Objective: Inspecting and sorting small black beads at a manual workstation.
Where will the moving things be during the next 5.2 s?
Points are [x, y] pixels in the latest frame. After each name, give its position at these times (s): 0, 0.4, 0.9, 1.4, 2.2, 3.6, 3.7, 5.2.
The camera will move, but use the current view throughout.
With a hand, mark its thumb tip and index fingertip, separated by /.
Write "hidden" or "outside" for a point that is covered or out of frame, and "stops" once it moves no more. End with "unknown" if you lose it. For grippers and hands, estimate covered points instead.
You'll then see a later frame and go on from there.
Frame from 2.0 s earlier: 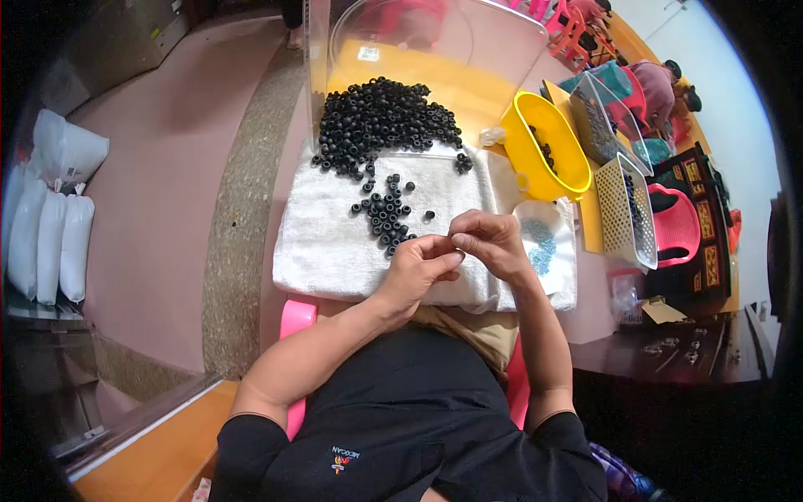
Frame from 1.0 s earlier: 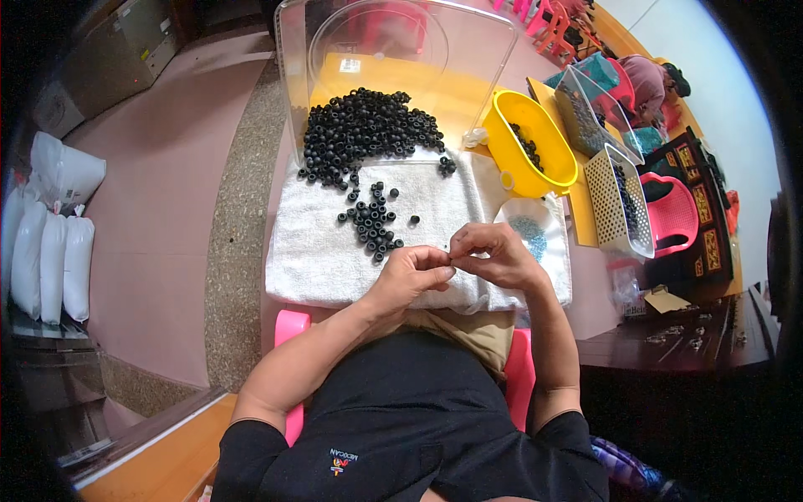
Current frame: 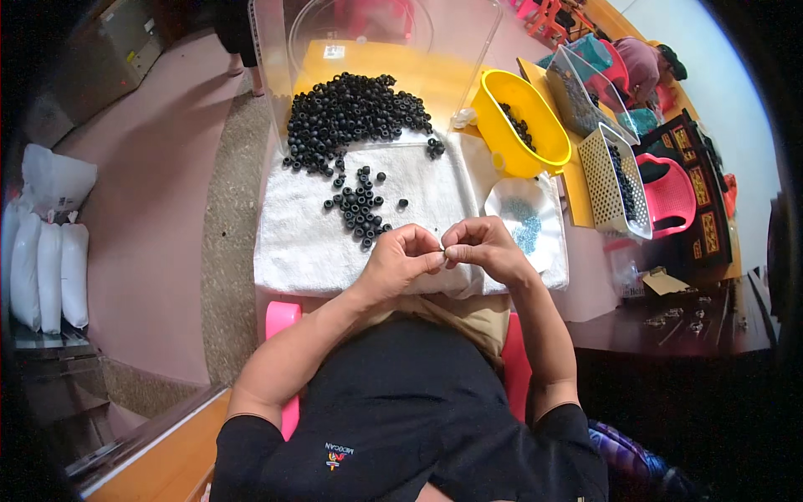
left hand: [442, 257]/[439, 251] [442, 258]/[438, 253] [441, 257]/[432, 254] [434, 248]/[424, 248] [434, 245]/[429, 242] [438, 250]/[436, 248] [438, 249]/[436, 248] [417, 225]/[423, 224]
right hand: [448, 255]/[447, 249] [452, 255]/[448, 252] [446, 252]/[443, 248] [446, 253]/[445, 238] [446, 251]/[449, 236] [471, 132]/[469, 122] [452, 140]/[450, 131] [428, 241]/[427, 227]

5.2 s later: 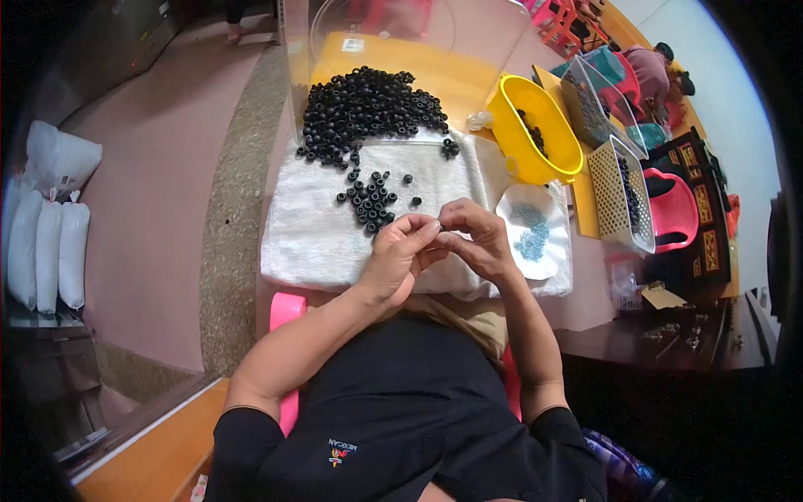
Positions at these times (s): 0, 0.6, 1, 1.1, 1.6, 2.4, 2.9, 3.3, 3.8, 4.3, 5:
small black bead: [440, 227] [449, 238] [449, 242] [450, 248] [453, 254] hidden hidden [453, 256] [455, 259] stops
left hand: [432, 223]/[437, 222] [443, 240]/[442, 234] [443, 243]/[442, 235] [447, 246]/[445, 236] [447, 254]/[447, 245] [446, 254]/[447, 248] [443, 255]/[441, 248] [448, 252]/[445, 250] [450, 256]/[445, 254] stops
right hand: [441, 239]/[441, 226] [449, 251]/[455, 239] [449, 256]/[455, 241] [448, 258]/[454, 242] [450, 262]/[457, 247] [452, 269]/[456, 252] [448, 269]/[453, 248] [460, 267]/[468, 246] [535, 239]/[531, 229] [527, 239]/[519, 233] [528, 236]/[531, 230]

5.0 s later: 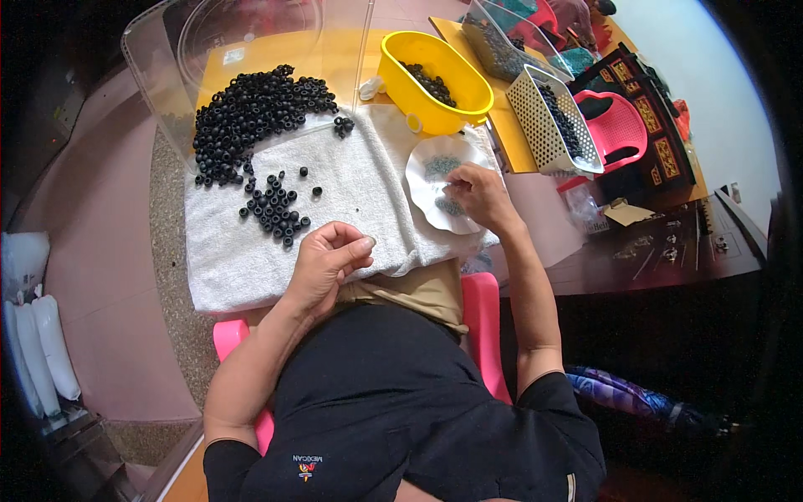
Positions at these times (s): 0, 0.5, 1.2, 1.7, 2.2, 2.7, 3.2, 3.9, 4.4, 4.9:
small black bead: [373, 241] [373, 241] [374, 241] [374, 241] [374, 240] [395, 234] [419, 224] stops
right hand: [452, 191]/[453, 183] [440, 189]/[438, 183] [438, 189]/[434, 182] [443, 188]/[444, 179] [448, 183]/[446, 178] [439, 211]/[437, 204] [427, 229]/[425, 220] [426, 231]/[418, 224] [427, 234]/[423, 226] [430, 236]/[431, 226]

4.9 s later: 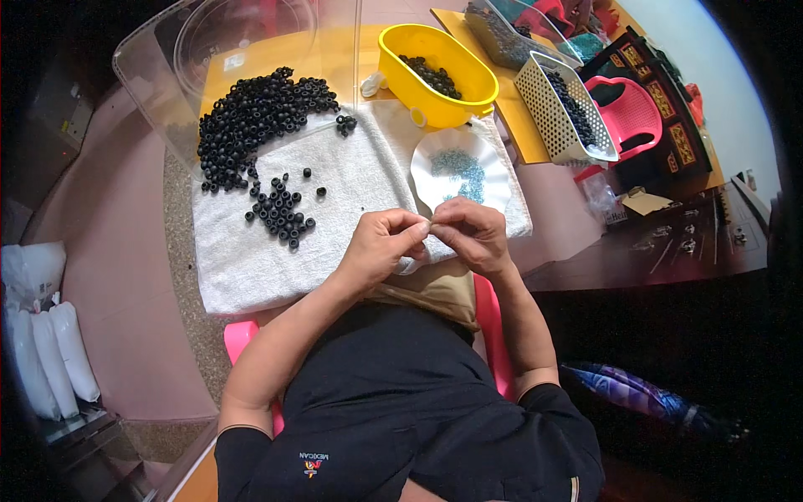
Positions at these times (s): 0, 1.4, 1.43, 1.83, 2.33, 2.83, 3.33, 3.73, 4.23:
small black bead: [429, 223] hidden hidden hidden [402, 208] [424, 229] [427, 243] [426, 236] [423, 232]
left hand: [425, 227]/[429, 228] [449, 182]/[444, 184] [450, 181]/[445, 182] [435, 203]/[436, 197] [399, 213]/[402, 206] [421, 234]/[424, 227] [423, 245]/[418, 234] [421, 233]/[414, 229] [418, 233]/[411, 230]
right hand: [436, 233]/[437, 223] [482, 193]/[480, 184] [484, 192]/[481, 183] [476, 202]/[472, 197] [478, 199]/[473, 191] [441, 228]/[437, 224] [433, 240]/[429, 239] [434, 240]/[419, 226] [471, 270]/[472, 265]

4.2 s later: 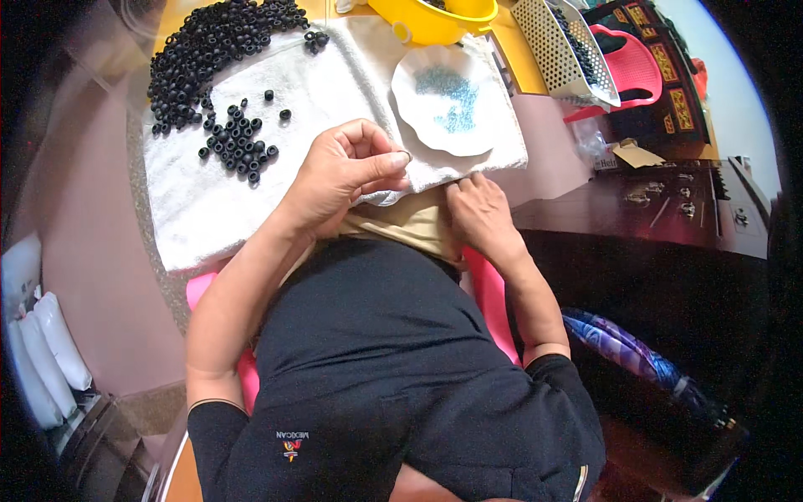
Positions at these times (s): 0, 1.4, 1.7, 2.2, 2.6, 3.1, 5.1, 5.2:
small black bead: [408, 156] [377, 159] hidden hidden hidden hidden hidden hidden
small black bead: [245, 102] [245, 102] [245, 102] [250, 98] [280, 94] [307, 132] [324, 150] [325, 151]
left hand: [401, 156]/[392, 153] [371, 162]/[374, 156] [354, 166]/[356, 158] [334, 156]/[338, 150] [315, 146]/[317, 139] [322, 149]/[325, 143] [326, 161]/[327, 152] [327, 160]/[327, 152]
right hand: [459, 202]/[459, 197] [333, 86]/[327, 78] [265, 93]/[260, 86] [267, 96]/[264, 92] [295, 96]/[294, 93] [318, 128]/[311, 124] [335, 150]/[332, 146] [338, 153]/[335, 148]

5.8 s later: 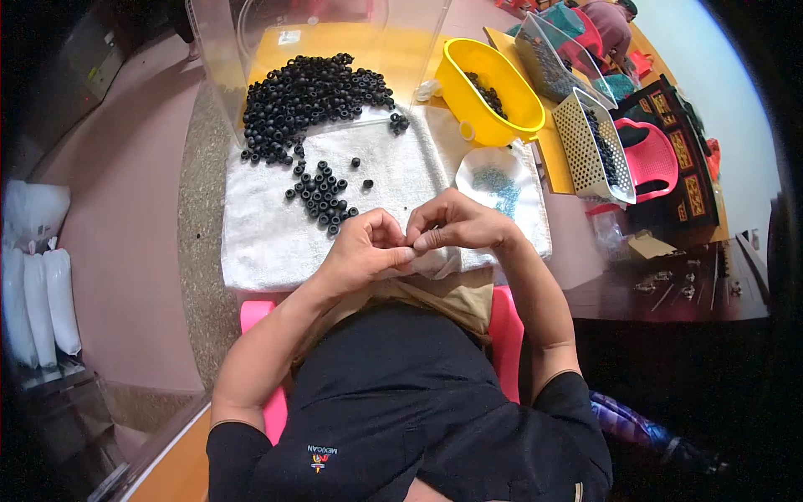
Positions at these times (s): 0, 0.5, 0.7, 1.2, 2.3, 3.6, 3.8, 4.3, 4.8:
small black bead: [413, 247] [405, 231] [406, 236] hidden hidden hidden hidden hidden hidden
left hand: [410, 254]/[401, 240] [403, 235]/[392, 230] [402, 236]/[389, 230] [401, 243]/[389, 235] [406, 231]/[403, 228] [414, 234]/[411, 234] [413, 234]/[410, 234] [412, 237]/[408, 236] [416, 241]/[416, 239]
right hand: [419, 252]/[414, 252] [418, 234]/[407, 223] [416, 242]/[408, 228] [407, 262]/[404, 240] [476, 98]/[476, 83] [322, 148]/[319, 143] [334, 152]/[334, 146] [354, 149]/[351, 142] [307, 159]/[314, 151]

